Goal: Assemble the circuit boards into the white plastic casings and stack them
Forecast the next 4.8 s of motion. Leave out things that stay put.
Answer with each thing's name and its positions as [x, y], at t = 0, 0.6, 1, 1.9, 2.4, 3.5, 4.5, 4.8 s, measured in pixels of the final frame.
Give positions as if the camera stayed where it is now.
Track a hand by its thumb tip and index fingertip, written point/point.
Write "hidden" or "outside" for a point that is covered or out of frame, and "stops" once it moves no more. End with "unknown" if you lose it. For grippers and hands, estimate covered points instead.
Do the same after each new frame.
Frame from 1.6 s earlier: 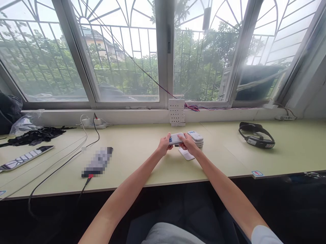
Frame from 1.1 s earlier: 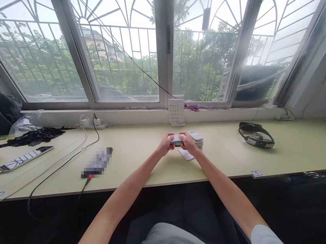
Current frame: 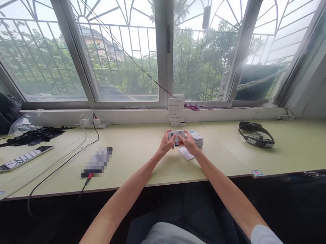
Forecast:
left hand: [176, 134]/[173, 133] [179, 137]/[180, 136] [179, 137]/[180, 136] [175, 133]/[173, 140] [173, 133]/[172, 140] [174, 133]/[173, 138] stops
right hand: [178, 135]/[181, 132] [181, 131]/[182, 132] [181, 131]/[181, 133] [179, 133]/[181, 140] [175, 138]/[178, 139] [173, 146]/[172, 137] [180, 147]/[178, 138] [180, 142]/[180, 132]

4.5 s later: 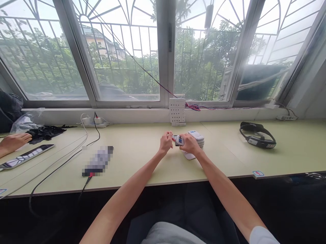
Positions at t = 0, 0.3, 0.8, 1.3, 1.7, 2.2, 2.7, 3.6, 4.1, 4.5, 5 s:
white plastic casing with blue label: [180, 140] [182, 137] [191, 128] [194, 132] [194, 132] [195, 132] stops
dark circuit board with shiny face: hidden hidden [180, 138] [180, 138] [180, 138] [180, 138] [180, 138] [180, 138] [180, 138] [179, 139] [174, 141]
left hand: [171, 131]/[173, 135] [171, 132]/[173, 135] [172, 131]/[173, 136] [172, 132]/[174, 136] [173, 132]/[174, 137] [173, 133]/[175, 137] [175, 133]/[175, 138] [174, 132]/[174, 137] [174, 133]/[175, 137] [173, 136]/[173, 138] [173, 148]/[172, 139]
right hand: [181, 146]/[179, 138] [181, 142]/[180, 132] [187, 131]/[192, 122] [189, 133]/[192, 131] [190, 133]/[192, 132] [191, 132]/[194, 132] [192, 133]/[196, 132] [176, 140]/[176, 139] [175, 144]/[175, 142] [175, 145]/[175, 140] [175, 147]/[173, 140]

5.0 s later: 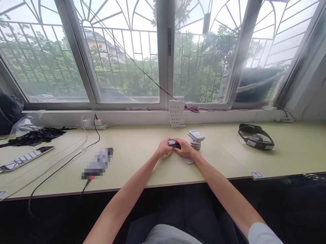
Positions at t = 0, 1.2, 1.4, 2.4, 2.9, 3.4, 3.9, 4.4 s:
dark circuit board with shiny face: [174, 143] [171, 141] [171, 141] [174, 140] [172, 137] stops
left hand: [173, 149]/[172, 141] [170, 146]/[168, 143] [170, 143]/[169, 140] [173, 138]/[169, 136] [166, 135]/[165, 134] stops
right hand: [175, 149]/[172, 142] [177, 146]/[176, 141] [177, 145]/[176, 140] [176, 145]/[174, 134] [180, 146]/[178, 145] [178, 148]/[176, 146] [176, 149]/[176, 147] [176, 148]/[175, 149]

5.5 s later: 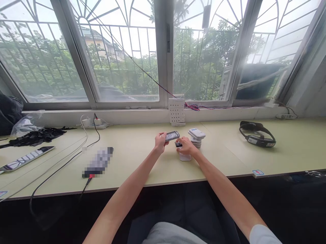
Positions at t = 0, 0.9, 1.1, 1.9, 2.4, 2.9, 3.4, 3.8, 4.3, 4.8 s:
small flat black component: [179, 144] [178, 143] [179, 143] [176, 145] [175, 145] [176, 144] [177, 143] [178, 141] [179, 135] [175, 137]
flat white plastic cover: [185, 156] [185, 156] [182, 156] [177, 156] stops
left hand: [166, 132]/[165, 133] [165, 132]/[165, 133] [163, 132]/[165, 134] [161, 130]/[166, 133] [161, 129]/[166, 133] [161, 129]/[166, 133] [161, 130]/[164, 133] [160, 132]/[163, 134] [159, 134]/[162, 135] [168, 136]/[168, 136]
right hand: [178, 149]/[176, 144] [178, 146]/[177, 141] [178, 146]/[177, 142] [175, 147]/[177, 145] [176, 145]/[176, 142] [178, 145]/[174, 143] [182, 143]/[179, 143] [182, 142]/[180, 144] [179, 135]/[177, 136] [179, 138]/[175, 139]

